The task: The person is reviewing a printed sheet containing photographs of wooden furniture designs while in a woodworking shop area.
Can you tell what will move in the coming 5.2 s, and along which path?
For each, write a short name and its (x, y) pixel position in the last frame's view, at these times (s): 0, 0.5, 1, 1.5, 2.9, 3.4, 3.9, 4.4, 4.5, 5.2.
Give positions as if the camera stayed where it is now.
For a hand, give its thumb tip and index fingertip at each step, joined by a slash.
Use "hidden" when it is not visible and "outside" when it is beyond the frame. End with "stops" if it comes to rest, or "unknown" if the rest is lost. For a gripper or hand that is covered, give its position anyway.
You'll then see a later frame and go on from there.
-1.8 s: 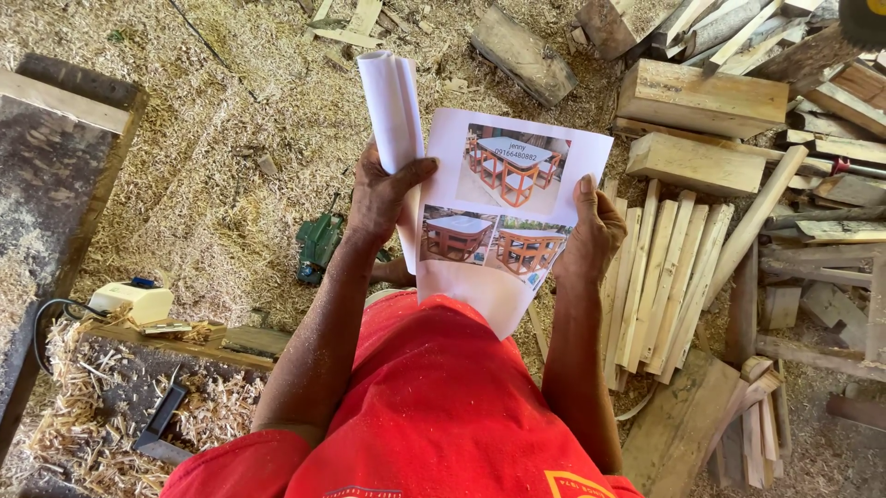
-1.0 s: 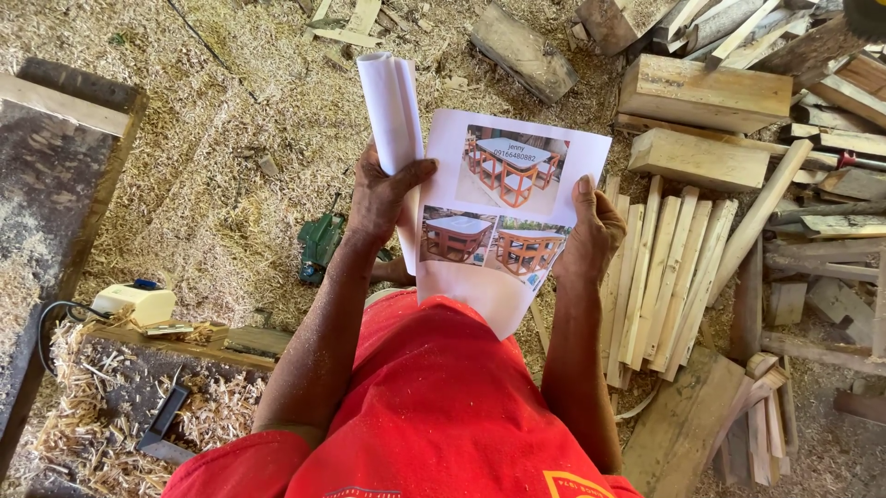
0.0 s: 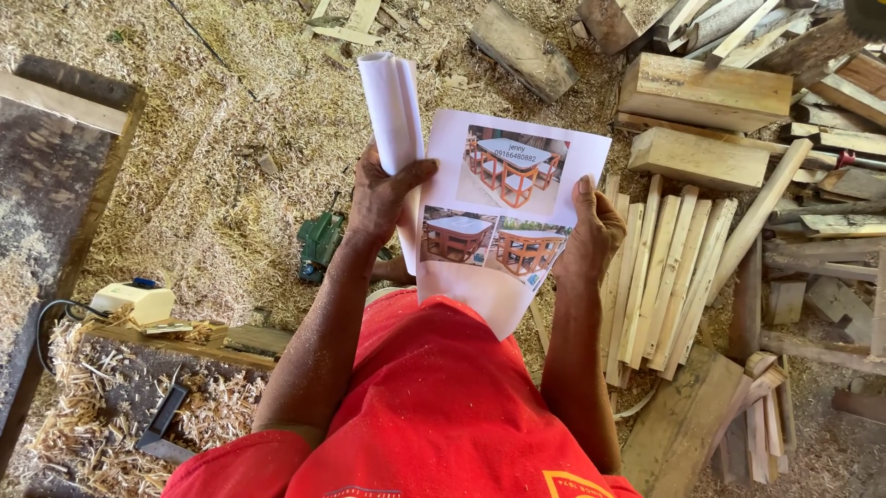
printed paper sheets with furniture photos: (493, 213) (491, 213) (493, 213) (493, 213) (455, 188) stops
left hand: (433, 167)/(420, 147) (433, 166)/(418, 146) (432, 166)/(416, 144) (434, 166)/(417, 143) (386, 159)/(373, 152) (384, 164)/(375, 159) stops
right hand: (587, 183)/(575, 191) (586, 183)/(575, 190) (586, 183)/(576, 187) (587, 183)/(576, 189) (510, 228)/(507, 222) (519, 217)/(517, 208) (521, 216)/(519, 207) (527, 214)/(526, 207) stops

